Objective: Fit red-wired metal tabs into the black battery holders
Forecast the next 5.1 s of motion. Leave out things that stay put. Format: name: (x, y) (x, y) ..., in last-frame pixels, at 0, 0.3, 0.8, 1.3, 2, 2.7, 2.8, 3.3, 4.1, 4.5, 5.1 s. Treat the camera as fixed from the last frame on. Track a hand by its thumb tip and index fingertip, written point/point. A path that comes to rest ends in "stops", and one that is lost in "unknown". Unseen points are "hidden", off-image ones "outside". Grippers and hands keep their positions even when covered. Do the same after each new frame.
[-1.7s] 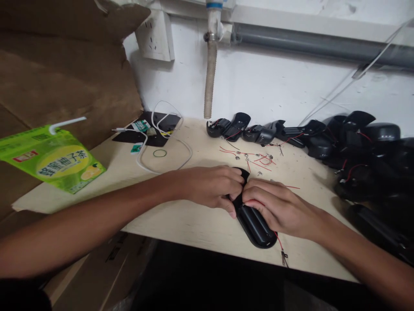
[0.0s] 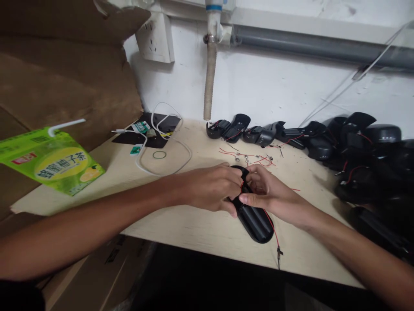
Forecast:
black battery holder: (250, 212) (252, 216) (255, 217) (253, 202) (253, 204) (252, 214) (253, 214) (254, 214) (253, 215) (253, 217) (255, 218)
red wire with metal tabs: (269, 219) (271, 224) (272, 223) (272, 209) (273, 212) (267, 216) (269, 215) (269, 210) (268, 215) (270, 219) (273, 219)
left hand: (239, 215)/(228, 203) (240, 219)/(228, 208) (244, 214)/(228, 206) (245, 204)/(224, 197) (248, 209)/(227, 198) (237, 215)/(229, 200) (238, 214)/(229, 201) (238, 217)/(228, 202) (236, 217)/(226, 203) (237, 222)/(225, 204) (245, 219)/(227, 206)
right hand: (237, 198)/(243, 177) (240, 205)/(244, 180) (241, 201)/(245, 176) (244, 192)/(240, 175) (243, 196)/(241, 177) (240, 202)/(241, 201) (240, 206)/(243, 203) (243, 205)/(246, 203) (242, 199)/(242, 203) (244, 201)/(244, 206) (244, 203)/(243, 207)

